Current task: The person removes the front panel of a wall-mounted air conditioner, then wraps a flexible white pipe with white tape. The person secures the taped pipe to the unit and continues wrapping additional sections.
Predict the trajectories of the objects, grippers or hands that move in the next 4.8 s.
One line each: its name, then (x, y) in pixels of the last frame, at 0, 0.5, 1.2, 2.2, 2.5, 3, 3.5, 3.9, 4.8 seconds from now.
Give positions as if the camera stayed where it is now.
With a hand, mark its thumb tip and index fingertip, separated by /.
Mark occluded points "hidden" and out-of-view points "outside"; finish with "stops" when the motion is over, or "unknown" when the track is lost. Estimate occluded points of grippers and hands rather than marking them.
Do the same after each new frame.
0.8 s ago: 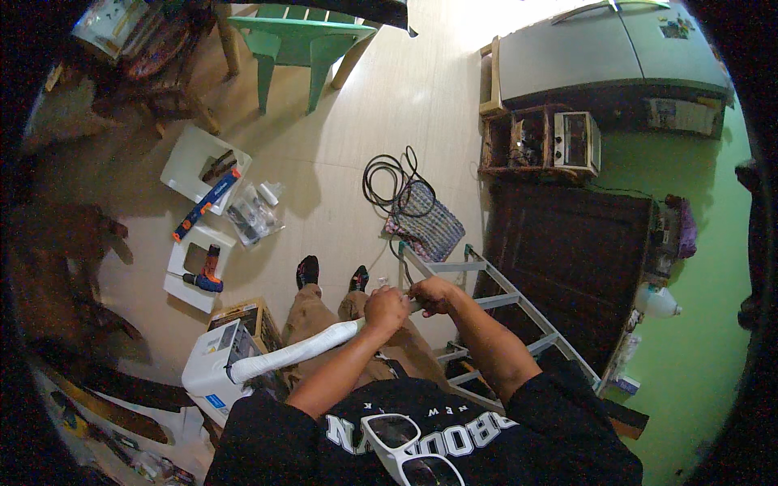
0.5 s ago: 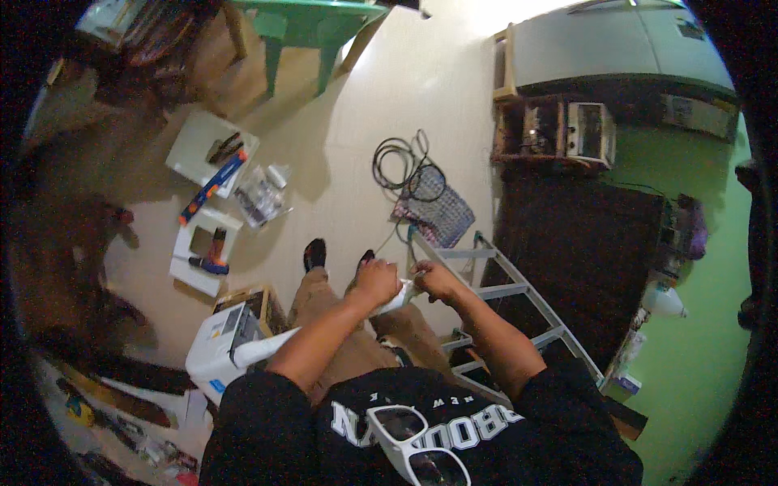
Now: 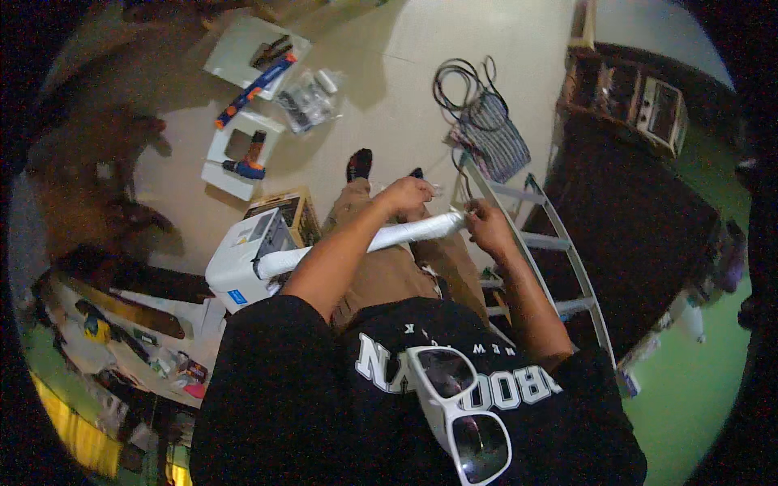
white wrapped flexible pipe: (379, 239) (328, 249) (354, 244) (362, 240) stops
white wrapping tape: (438, 194) (453, 213) (474, 216) (463, 219) (461, 218) (458, 218) (460, 219) (453, 208) (459, 220)
left hand: (426, 201)/(427, 199) (454, 209)/(444, 207) (471, 210)/(461, 210) (448, 207)/(440, 189) (448, 213)/(440, 208) (445, 215)/(439, 209) (451, 212)/(447, 207) stops
right hand: (468, 219)/(467, 211) (472, 219)/(474, 216) (480, 224)/(483, 216) (460, 199)/(452, 186) (467, 196)/(458, 188) (467, 209)/(456, 194) (451, 202)/(454, 202) (456, 209)/(454, 203) (460, 216)/(455, 210)

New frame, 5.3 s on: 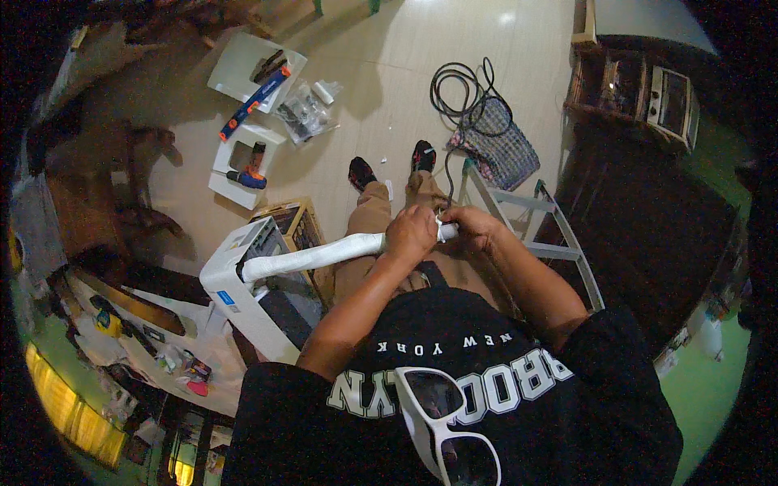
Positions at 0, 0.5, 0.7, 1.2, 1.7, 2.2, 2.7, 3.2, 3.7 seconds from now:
left hand: (431, 220)/(426, 217) (433, 220)/(429, 221) (435, 220)/(427, 221) (430, 223)/(418, 221) (429, 226)/(417, 222) (435, 224)/(428, 222) (434, 220)/(428, 218) (203, 418)/(194, 411) (370, 391)/(367, 390)
right hand: (439, 217)/(433, 223) (440, 217)/(435, 211) (439, 215)/(435, 213) (433, 219)/(427, 223) (435, 221)/(429, 222) (441, 210)/(435, 214) (451, 204)/(449, 201) outside (475, 165)/(468, 151)

